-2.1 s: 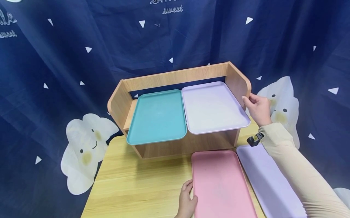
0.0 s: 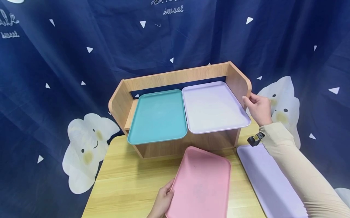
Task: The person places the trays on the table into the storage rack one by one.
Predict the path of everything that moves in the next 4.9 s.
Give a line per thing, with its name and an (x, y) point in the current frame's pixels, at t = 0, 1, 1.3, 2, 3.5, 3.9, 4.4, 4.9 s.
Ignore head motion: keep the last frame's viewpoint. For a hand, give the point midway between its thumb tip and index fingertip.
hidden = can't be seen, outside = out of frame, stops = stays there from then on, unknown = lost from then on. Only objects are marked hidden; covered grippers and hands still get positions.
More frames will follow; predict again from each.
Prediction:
pink tray: (201, 186) (194, 183) (192, 180) (188, 181) (173, 161) (170, 154) (168, 150) (165, 149)
left hand: (174, 185) (166, 182) (164, 179) (161, 180) (147, 168) (146, 159) (146, 156) (143, 154)

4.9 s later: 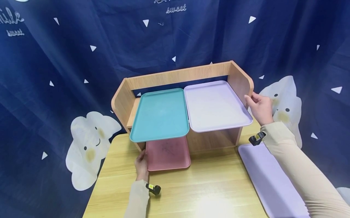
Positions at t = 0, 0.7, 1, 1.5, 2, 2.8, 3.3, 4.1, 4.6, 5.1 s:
left hand: (145, 153) (141, 157) (140, 157) (138, 158) (147, 157) (177, 163) (205, 173) (237, 184) (248, 187) (262, 195)

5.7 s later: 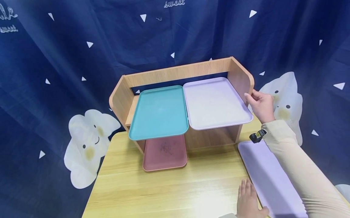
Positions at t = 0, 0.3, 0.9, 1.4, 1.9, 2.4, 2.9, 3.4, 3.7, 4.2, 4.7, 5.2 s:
purple tray: (277, 177) (276, 177) (269, 177) (261, 177) (251, 179) (236, 179) (225, 177) (210, 169) (203, 159) (204, 152) (210, 145) (212, 140)
left hand: (260, 196) (253, 193) (241, 185) (232, 180) (219, 177) (204, 173) (194, 171) (179, 167) (175, 162) (178, 157) (187, 151) (191, 150)

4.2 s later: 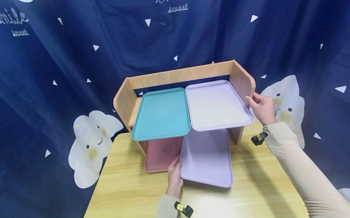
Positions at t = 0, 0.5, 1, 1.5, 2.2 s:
purple tray: (206, 153) (212, 147) (213, 142) stops
left hand: (180, 158) (189, 153) (193, 151) (196, 151) (198, 155)

